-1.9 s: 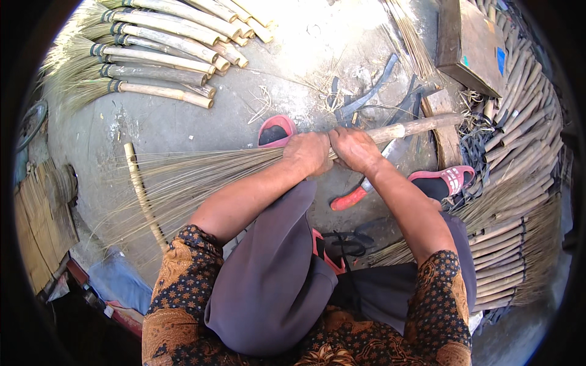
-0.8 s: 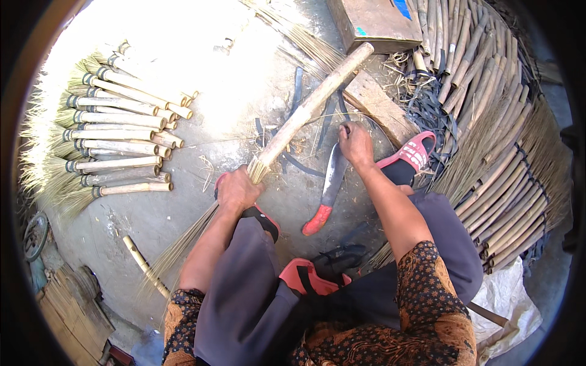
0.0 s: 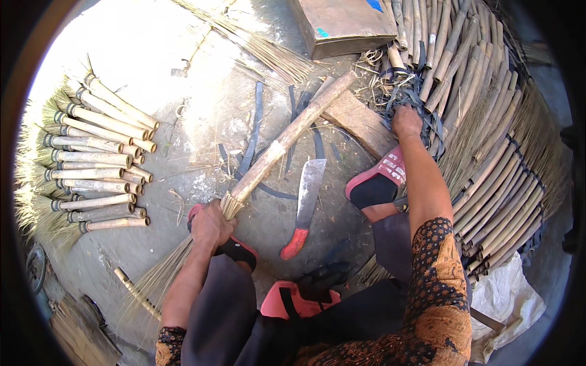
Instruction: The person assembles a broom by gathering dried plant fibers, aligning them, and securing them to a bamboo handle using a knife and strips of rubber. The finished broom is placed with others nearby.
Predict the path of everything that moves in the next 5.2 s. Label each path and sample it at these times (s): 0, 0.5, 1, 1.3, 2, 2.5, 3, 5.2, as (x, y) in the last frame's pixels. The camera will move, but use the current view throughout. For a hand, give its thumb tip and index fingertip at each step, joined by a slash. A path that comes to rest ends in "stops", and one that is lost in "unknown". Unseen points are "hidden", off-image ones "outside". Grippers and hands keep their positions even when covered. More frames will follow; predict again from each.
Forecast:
straw broom with bamboo handle: (231, 204) (231, 202) (240, 195) (239, 199) (243, 234) (246, 202) (247, 201) (257, 204)
black rubber strip: (401, 106) (404, 105) (233, 200) (238, 195) (263, 222) (239, 209) (242, 204) (255, 200)
left hand: (235, 220)/(218, 209) (236, 219)/(220, 209) (236, 213)/(227, 201) (234, 212)/(228, 198) (244, 257)/(248, 242) (243, 223)/(236, 210) (244, 221)/(236, 205) (253, 230)/(247, 213)
right hand: (399, 113)/(398, 112) (401, 103)/(404, 107) (238, 201)/(242, 209) (236, 191)/(247, 201) (263, 209)/(264, 203) (240, 195)/(254, 192) (245, 208)/(248, 217) (259, 203)/(259, 214)

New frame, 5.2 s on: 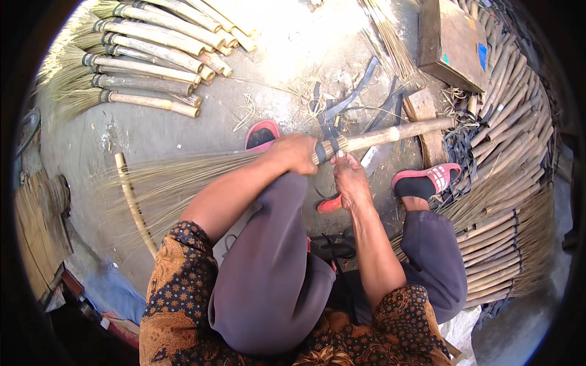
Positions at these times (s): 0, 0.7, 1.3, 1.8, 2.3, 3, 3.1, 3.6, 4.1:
black rubber strip: (320, 153) (318, 152) (324, 157) (320, 141) (320, 151) (319, 151) (319, 149) stops
left hand: (311, 171)/(309, 154) (316, 169)/(311, 144) (321, 166)/(319, 137) (335, 155)/(322, 144) (337, 167)/(325, 157) (327, 166)/(314, 147) (327, 162)/(314, 142) stops
right hand: (337, 149)/(330, 158) (334, 144)/(325, 153) (338, 151)/(328, 159) (345, 192)/(340, 203) (340, 171)/(339, 165) (333, 148)/(337, 148) (335, 160)/(339, 161) (326, 165)/(333, 165) (333, 161)/(342, 159)

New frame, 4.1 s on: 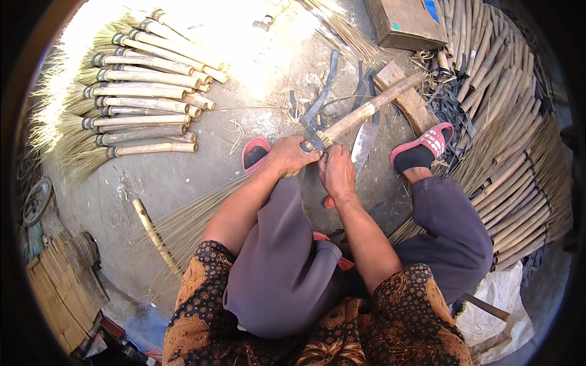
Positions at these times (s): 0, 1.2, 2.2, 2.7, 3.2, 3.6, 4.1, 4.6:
machete with red handle: (356, 163) (356, 163) (370, 156) (356, 158) (342, 164) (353, 157) (348, 163) (338, 166)
left hand: (320, 156)/(304, 148) (318, 152)/(302, 140) (308, 160)/(293, 140) (309, 160)/(293, 140) (305, 160)/(289, 140) (307, 156)/(290, 137) (304, 161)/(288, 139) (305, 162)/(287, 140)
right hand: (324, 157)/(332, 152) (324, 157)/(332, 152) (362, 165)/(364, 171) (349, 169)/(353, 172) (346, 167)/(350, 170) stops

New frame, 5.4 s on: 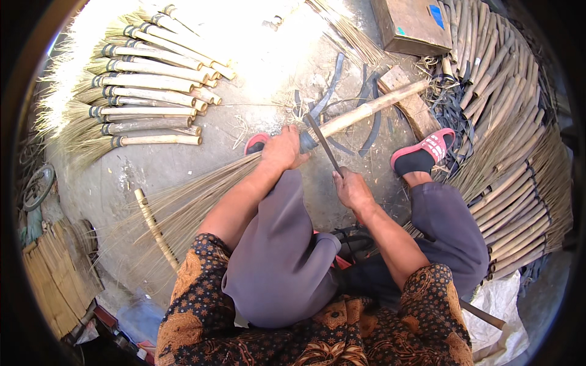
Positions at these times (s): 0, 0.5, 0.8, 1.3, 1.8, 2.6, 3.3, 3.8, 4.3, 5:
straw broom with bamboo handle: (306, 141) (305, 139) (305, 140) (303, 139) (302, 139) (302, 142) (303, 143) (302, 143) (302, 144) (313, 157)
machete with red handle: (335, 166) (341, 161) (341, 163) (352, 156) (340, 160) (341, 155) (342, 155) (341, 162) (371, 163) (371, 163)
black rubber strip: (303, 143) (303, 141) (303, 141) (301, 141) (299, 141) (299, 144) (300, 145) (299, 143) (301, 144) (315, 161)
black rubber strip: (310, 139) (311, 137) (311, 137) (309, 137) (307, 137) (308, 140) (308, 142) (307, 141) (308, 141) (323, 154)
left hand: (307, 156)/(290, 133) (304, 155)/(288, 130) (304, 157)/(287, 135) (300, 157)/(286, 134) (301, 158)/(284, 134) (302, 159)/(285, 136) (304, 159)/(289, 134) (308, 156)/(292, 135) (289, 169)/(276, 138) (297, 182)/(294, 170)
right hand: (338, 171)/(342, 173) (339, 168)/(343, 173) (340, 169)/(343, 173) (343, 166)/(346, 169) (340, 169)/(343, 172) (340, 169)/(345, 170) (341, 164)/(344, 165) (339, 168)/(342, 169) (338, 167)/(344, 149) (336, 163)/(331, 152)

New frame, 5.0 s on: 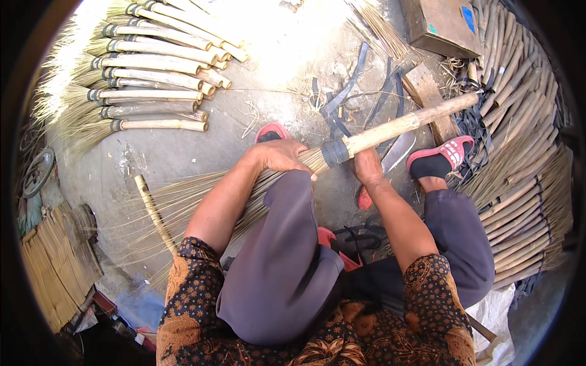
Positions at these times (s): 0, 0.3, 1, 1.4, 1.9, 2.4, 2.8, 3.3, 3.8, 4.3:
straw broom with bamboo handle: (330, 154) (325, 142) (326, 144) (330, 138) (317, 146) (317, 134) (308, 132) (305, 131) (317, 126) (321, 133)
black rubber strip: (329, 155) (325, 142) (340, 108) (340, 175) (345, 179) stops
black rubber strip: (341, 151) (335, 137) (336, 138) (336, 135) (328, 133) (321, 132) (311, 131) (307, 129) (321, 124) (332, 124)
black rubber strip: hidden hidden hidden hidden hidden hidden (466, 165) (470, 160) (503, 154) (314, 142)
left hand: (311, 180)/(307, 164) (310, 170)/(300, 136) (313, 168)/(309, 142) (312, 160)/(310, 145) (315, 172)/(299, 141) (300, 161)/(290, 139) (296, 160)/(283, 133) (294, 159)/(280, 130) (305, 154)/(290, 133) (307, 146)/(298, 126)
right hand: (351, 159)/(346, 147) (336, 152)/(343, 157) (335, 130)/(324, 140) (350, 189)/(354, 179) (320, 141)/(314, 133) (430, 124)/(435, 116) (468, 164)/(470, 161) (473, 158)/(474, 159) (512, 148)/(509, 144) (316, 133)/(316, 127)

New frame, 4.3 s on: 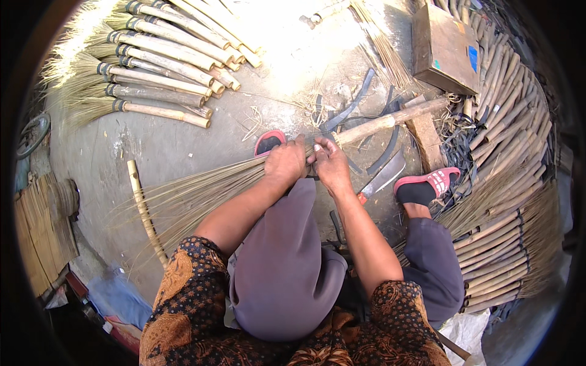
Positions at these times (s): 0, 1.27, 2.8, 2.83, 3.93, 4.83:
straw broom with bamboo handle: (319, 148) (330, 180) (332, 162) (334, 164) (329, 158) (328, 158)
black rubber strip: (330, 141) (345, 178) (345, 159) (347, 161) (346, 154) (343, 153)
black rubber strip: (310, 156) (320, 186) (327, 166) (328, 167) (325, 161) (321, 157)
left hand: (303, 158)/(297, 138) (311, 203)/(308, 190) (317, 182)/(312, 167) (318, 180)/(312, 169) (316, 180)/(312, 158) (312, 172)/(310, 154)
right hand: (315, 147)/(314, 142) (327, 162)/(327, 164) (333, 182)/(327, 190) (333, 180)/(327, 188) (329, 151)/(323, 162) (325, 154)/(318, 163)

